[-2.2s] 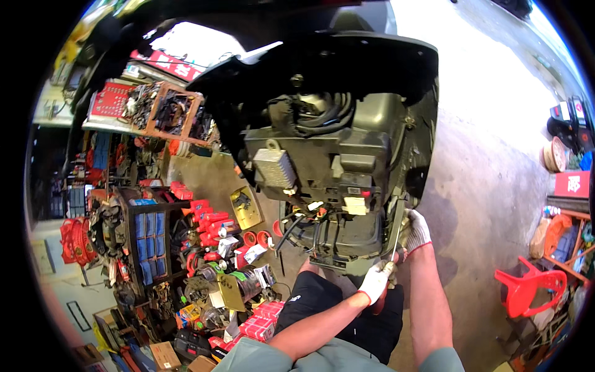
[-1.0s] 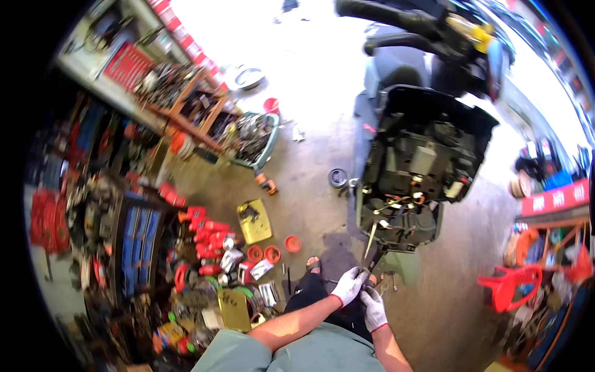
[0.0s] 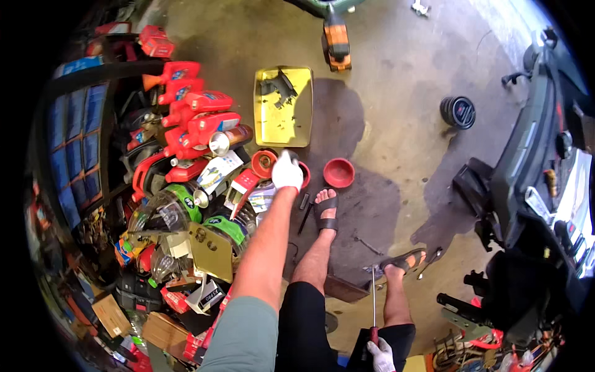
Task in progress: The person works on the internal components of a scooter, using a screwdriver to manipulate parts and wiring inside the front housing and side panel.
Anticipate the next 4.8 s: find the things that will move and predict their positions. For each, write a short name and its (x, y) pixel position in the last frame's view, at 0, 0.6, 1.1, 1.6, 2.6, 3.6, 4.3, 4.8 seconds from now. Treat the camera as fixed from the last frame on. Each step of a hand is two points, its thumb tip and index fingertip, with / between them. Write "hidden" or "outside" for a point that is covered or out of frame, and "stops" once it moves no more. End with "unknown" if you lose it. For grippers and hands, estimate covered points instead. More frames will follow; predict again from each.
long red-handled screwdriver: (375, 318) (361, 299) (360, 308) (395, 344) outside (493, 332) (502, 323) (505, 323)
small dark scooter bracket: (290, 156) (290, 122) hidden hidden hidden hidden hidden hidden
left hand: (291, 154)/(288, 152) (293, 124)/(286, 119) (307, 170)/(304, 168) (365, 258)/(366, 257) (511, 348)/(504, 346) (506, 317)/(505, 313) (510, 311)/(507, 305) (501, 322)/(501, 313)
right hand: (368, 337)/(369, 335) (354, 323)/(356, 320) (352, 337)/(357, 330) outside/(409, 367) outside (464, 355)/(471, 349) (477, 345)/(482, 338) (484, 340)/(486, 334)

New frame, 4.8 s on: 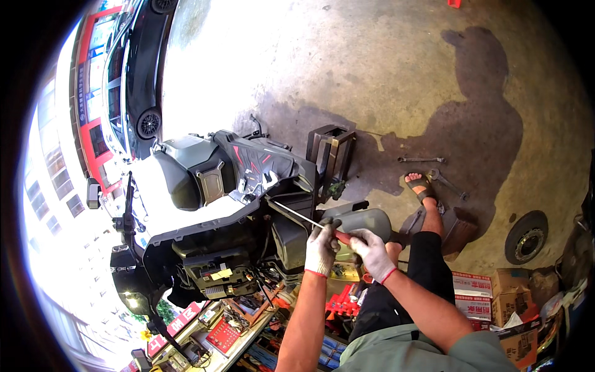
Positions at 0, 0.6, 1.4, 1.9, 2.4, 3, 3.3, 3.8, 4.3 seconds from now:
left hand: (327, 226)/(329, 219) (334, 225)/(334, 224) (333, 223)/(336, 223) (334, 223)/(334, 224) (334, 220)/(336, 221) (335, 221)/(335, 221) (334, 223)/(334, 222) (333, 226)/(333, 223) (287, 218)/(286, 215)
right hand: (351, 241)/(348, 236) (356, 250)/(357, 231) (366, 234)/(358, 234) (359, 239)/(359, 227) (361, 239)/(357, 233) (357, 239)/(353, 232) (365, 231)/(359, 231) (366, 233)/(356, 238) (362, 236)/(356, 233)

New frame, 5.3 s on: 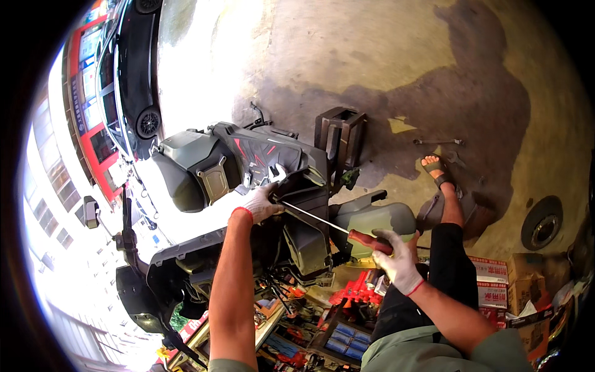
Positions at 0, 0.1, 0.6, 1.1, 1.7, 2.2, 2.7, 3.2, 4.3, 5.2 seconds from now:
long red-handled screwdriver: (338, 228) (338, 229) (337, 231) (340, 227) (351, 227) (350, 232) (356, 237) (357, 235) (364, 207) (364, 204)
left hand: (282, 209)/(275, 188) (281, 208)/(276, 187) (276, 207)/(274, 186) (279, 193)/(278, 186) (297, 226)/(286, 220) (282, 211)/(284, 207) (290, 215)/(290, 207) (288, 215)/(290, 203) (300, 193)/(299, 188) (300, 192)/(300, 185)
right hand: (381, 241)/(372, 238) (381, 241)/(371, 242) (379, 242)/(370, 240) (386, 237)/(379, 233) (395, 235)/(383, 244) (385, 249)/(384, 243) (387, 256)/(387, 247) (389, 254)/(388, 243) (397, 232)/(395, 219) (396, 227)/(394, 214)

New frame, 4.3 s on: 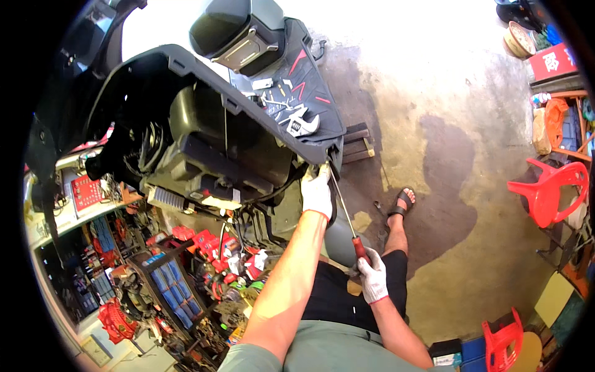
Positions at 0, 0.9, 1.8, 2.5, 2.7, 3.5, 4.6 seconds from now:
long red-handled screwdriver: (349, 221) (354, 220) (353, 221) (348, 225) (346, 226) (336, 229) (335, 229)
left hand: (326, 165)/(323, 158) (327, 164)/(324, 156) (337, 176)/(330, 164) (334, 173)/(316, 158) (326, 171)/(310, 154) (320, 170)/(307, 154) (319, 180)/(309, 160)
right hand: (360, 260)/(361, 249) (364, 257)/(366, 247) (362, 258)/(367, 246) (360, 261)/(367, 249) (363, 259)/(359, 251) (367, 260)/(353, 259) (371, 264)/(357, 260)

